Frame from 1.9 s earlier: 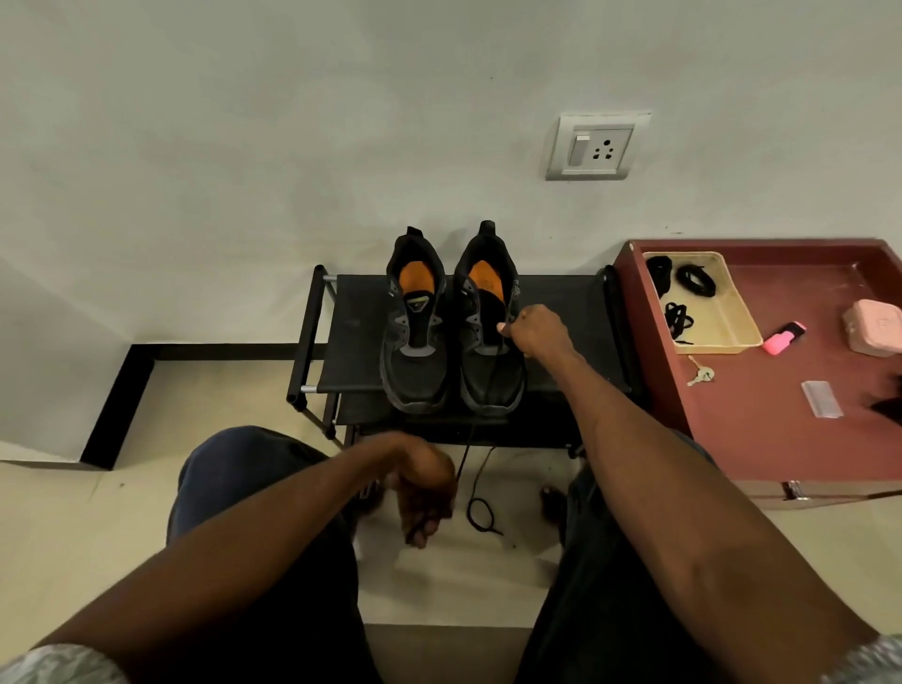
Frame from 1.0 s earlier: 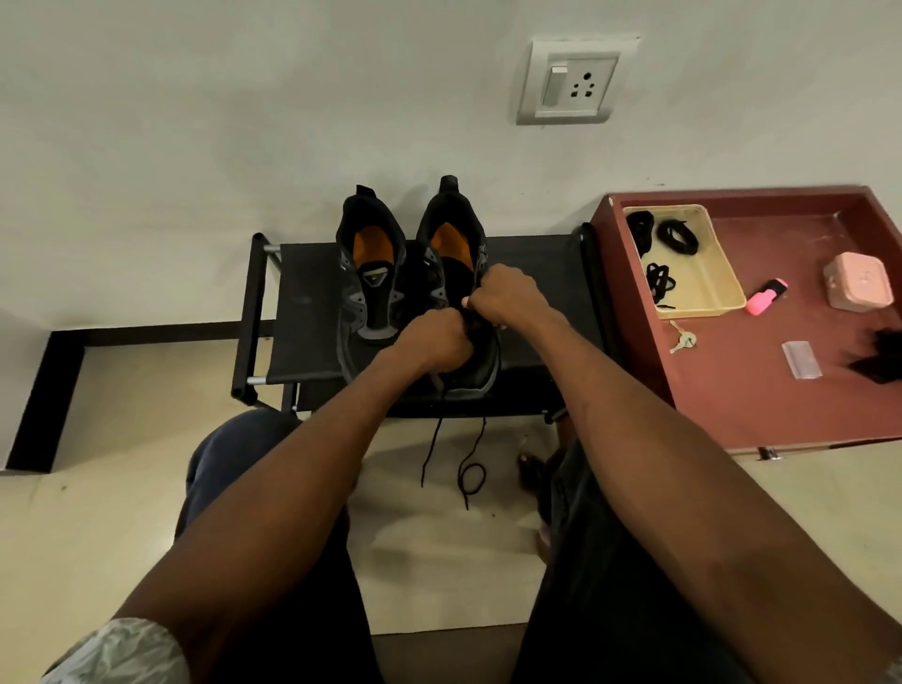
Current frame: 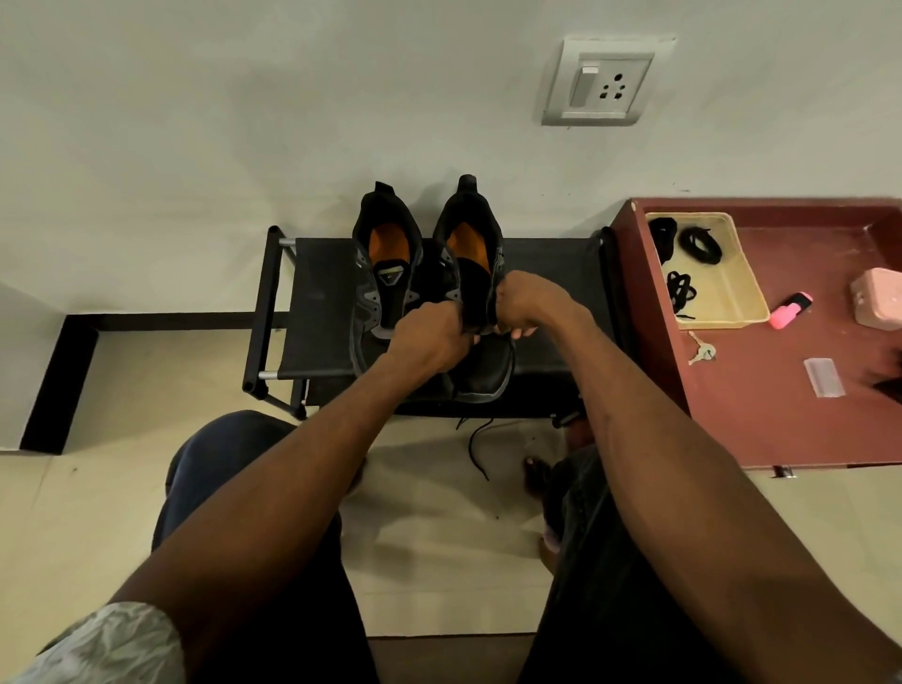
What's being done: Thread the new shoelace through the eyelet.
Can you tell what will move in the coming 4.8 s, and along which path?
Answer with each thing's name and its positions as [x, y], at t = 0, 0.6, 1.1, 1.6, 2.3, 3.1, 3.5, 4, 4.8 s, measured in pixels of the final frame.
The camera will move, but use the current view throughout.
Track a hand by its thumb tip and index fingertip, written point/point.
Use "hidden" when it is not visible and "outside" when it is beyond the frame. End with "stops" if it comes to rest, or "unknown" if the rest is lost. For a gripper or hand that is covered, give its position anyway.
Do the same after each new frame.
black shoelace: [481, 334] [488, 339] [476, 339] [483, 343] [468, 394] [481, 347] [485, 345] [469, 329] [455, 316]
left hand: [481, 332]/[461, 325] [479, 334]/[468, 336] [474, 362]/[473, 366] [478, 377]/[465, 376] [475, 354]/[473, 364] [482, 342]/[479, 345] [482, 341]/[479, 341] [473, 321]/[478, 336] [452, 313]/[455, 324]
right hand: [501, 325]/[503, 324] [513, 341]/[521, 349] [482, 312]/[505, 312] [495, 339]/[510, 340] [502, 384]/[524, 391] [506, 346]/[509, 355] [527, 384]/[535, 389] [489, 331]/[459, 299] [457, 329]/[449, 322]

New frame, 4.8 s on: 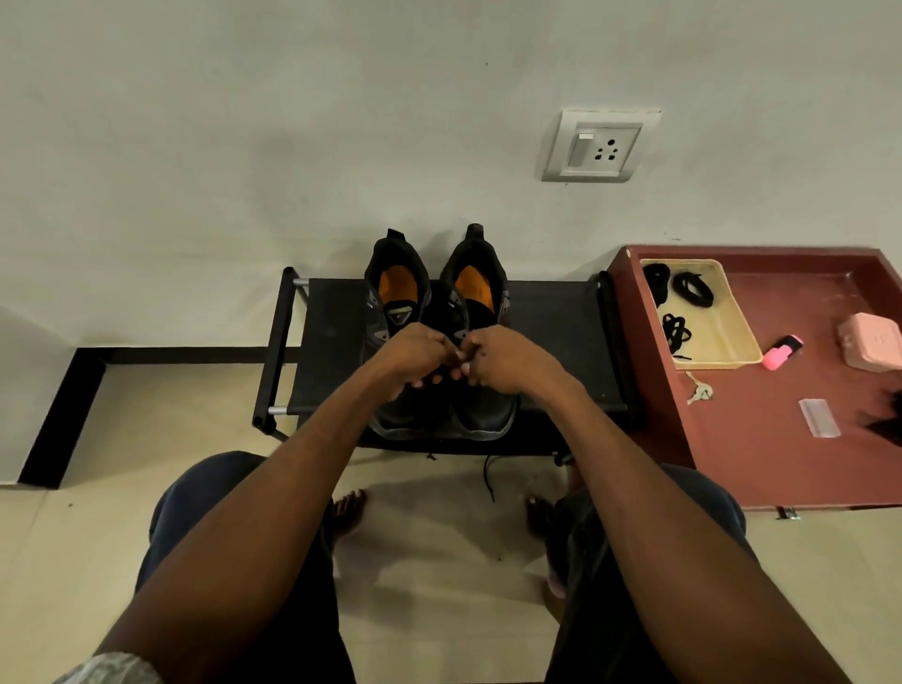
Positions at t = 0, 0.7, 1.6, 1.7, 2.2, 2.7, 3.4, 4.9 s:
black shoelace: [461, 355] [474, 342] [485, 336] [474, 335] [462, 336] [466, 351] stops
left hand: [458, 352]/[461, 363] [458, 344]/[457, 353] [448, 336]/[447, 343] [455, 336]/[454, 342] [456, 335]/[460, 339] [442, 344]/[450, 347] [439, 358]/[452, 357] [454, 355]/[460, 360]
right hand: [464, 368]/[456, 361] [496, 343]/[493, 353] [541, 325]/[552, 314] [496, 336]/[494, 313] [470, 346]/[464, 338] [494, 338]/[494, 350] [487, 350]/[490, 356] [486, 356]/[471, 349]

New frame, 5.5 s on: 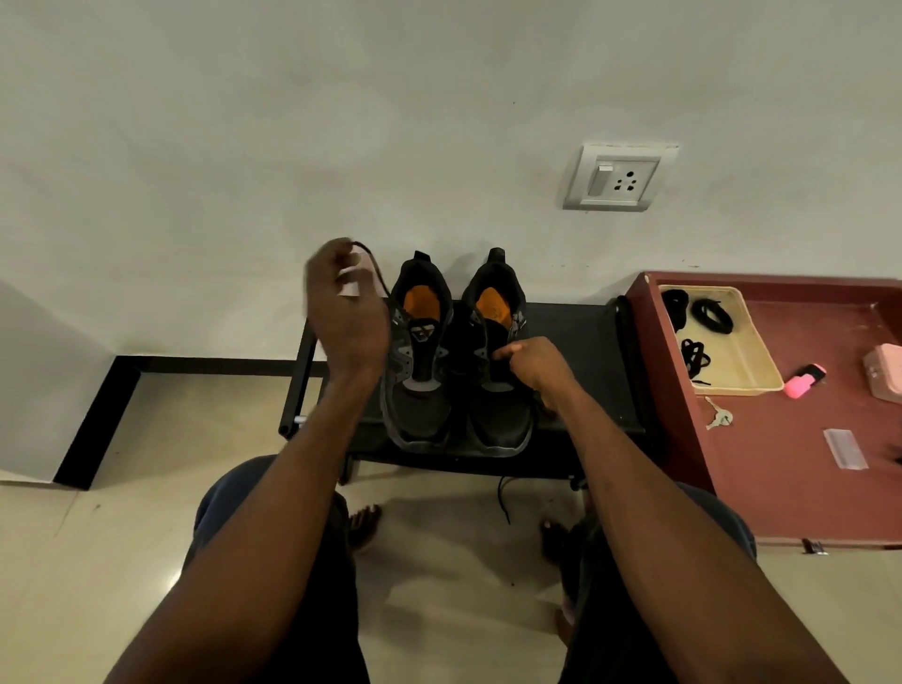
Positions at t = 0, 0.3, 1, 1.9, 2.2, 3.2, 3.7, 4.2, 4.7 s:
black shoelace: [378, 274] [486, 367] [411, 228] [452, 496] [496, 390] [487, 393] [451, 484] [508, 493] [511, 487]
left hand: [360, 264]/[339, 246] [475, 390]/[482, 352] [376, 197]/[393, 200] [482, 438]/[467, 447] [475, 386]/[463, 389] [474, 401]/[466, 406] [505, 445]/[485, 471] [509, 441]/[470, 379] [510, 439]/[474, 386]
right hand: [521, 366]/[490, 357] [521, 354]/[517, 363] [500, 357]/[519, 346] [515, 396]/[526, 386] [536, 396]/[537, 407] [521, 379]/[525, 381] [518, 378]/[527, 385] [523, 377]/[527, 384] [530, 391]/[536, 392]

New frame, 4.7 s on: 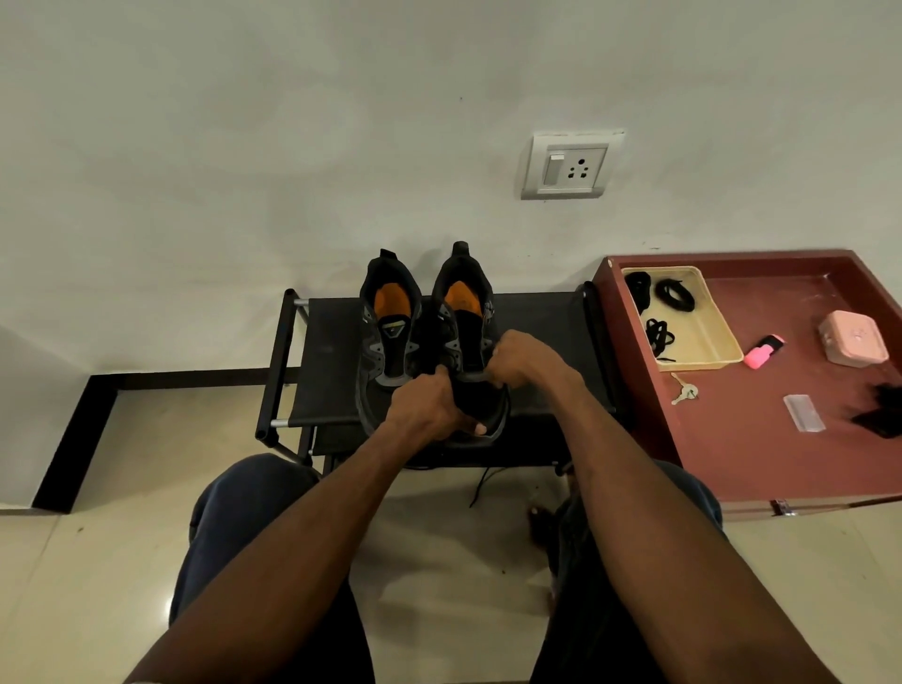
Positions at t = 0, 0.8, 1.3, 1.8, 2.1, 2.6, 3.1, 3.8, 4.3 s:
black shoelace: [486, 472] [478, 355] [460, 343] [459, 346] [448, 346] [442, 343] [457, 342] [457, 358] [455, 358]
left hand: [483, 426]/[447, 377] [466, 374]/[484, 351] [437, 347]/[434, 342] [406, 344]/[413, 347] [439, 344]/[443, 348] [444, 338]/[443, 349] [436, 337]/[437, 343] [433, 360]/[442, 350] [438, 361]/[443, 349]
right hand: [500, 378]/[504, 378] [475, 338]/[467, 324] [481, 341]/[481, 311] [544, 321]/[556, 305] [452, 345]/[452, 353] [448, 355]/[442, 348] [477, 342]/[468, 350] [475, 354]/[472, 361] [465, 360]/[464, 362]

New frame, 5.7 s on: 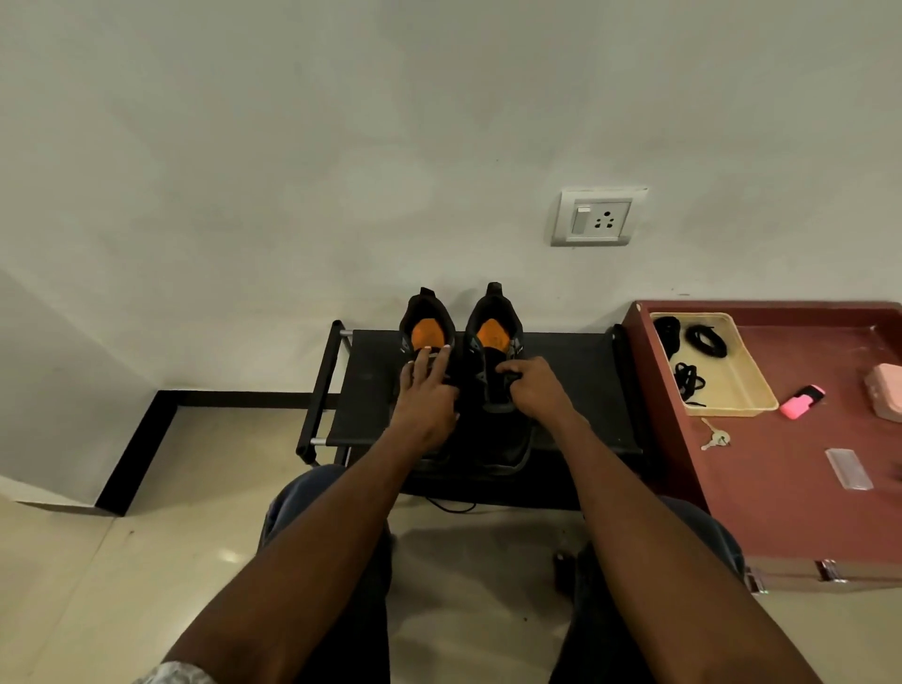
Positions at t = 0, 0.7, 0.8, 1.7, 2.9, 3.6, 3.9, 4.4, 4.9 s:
black shoelace: [476, 384] [462, 349] [445, 304] [443, 322] [490, 415] [528, 332] [493, 372] [483, 372] [497, 373]
left hand: [459, 412]/[460, 397] [443, 319]/[449, 331] [425, 275]/[434, 287] [384, 237]/[379, 220] [499, 437]/[507, 446] [396, 376]/[403, 383] [496, 384]/[495, 353] [417, 354]/[416, 341] [492, 374]/[498, 369]
right hand: [525, 388]/[498, 372] [512, 392]/[498, 368] [489, 402]/[495, 366] [490, 423]/[499, 369] [486, 416]/[485, 422] [578, 323]/[578, 318] [494, 370]/[497, 368] [529, 369]/[528, 371] [504, 377]/[507, 372]

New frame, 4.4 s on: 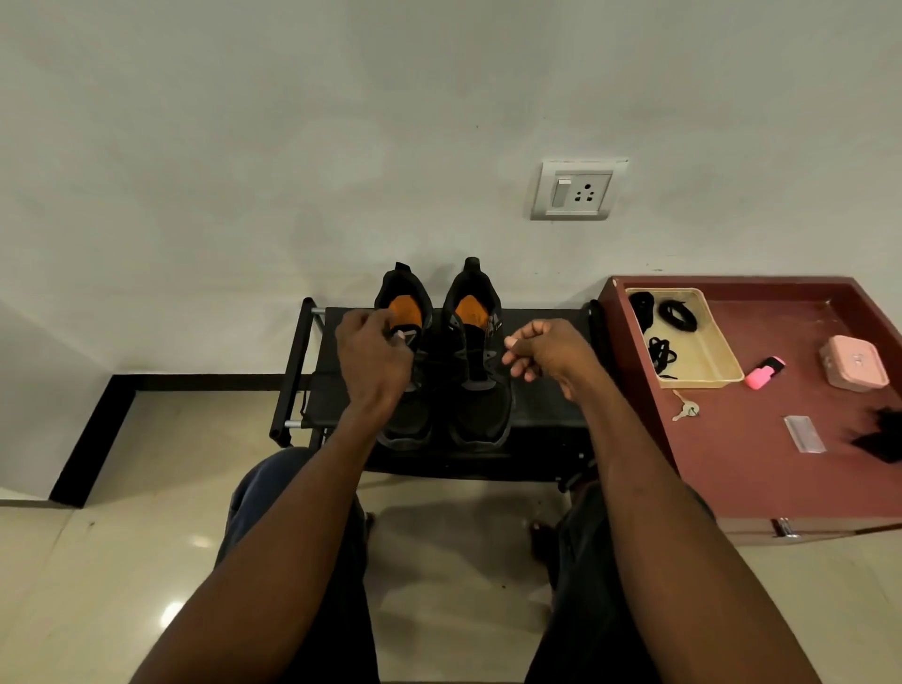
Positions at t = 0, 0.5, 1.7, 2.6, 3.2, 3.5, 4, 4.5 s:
black shoelace: [465, 350] [478, 350] [492, 359] [496, 359] [496, 360] [496, 361] [496, 366] [541, 284]
left hand: [397, 332]/[395, 318] [474, 351]/[480, 347] [487, 359]/[481, 357] [484, 364]/[482, 368] [483, 362]/[486, 366] [488, 359]/[486, 358] [483, 400]/[473, 332] [481, 401]/[473, 333]
right hand: [511, 345]/[510, 348] [486, 355]/[489, 349] [517, 351]/[503, 326] [516, 364]/[509, 351] [508, 363]/[504, 349] [510, 364]/[502, 351] [504, 362]/[505, 371] [605, 207]/[612, 203]

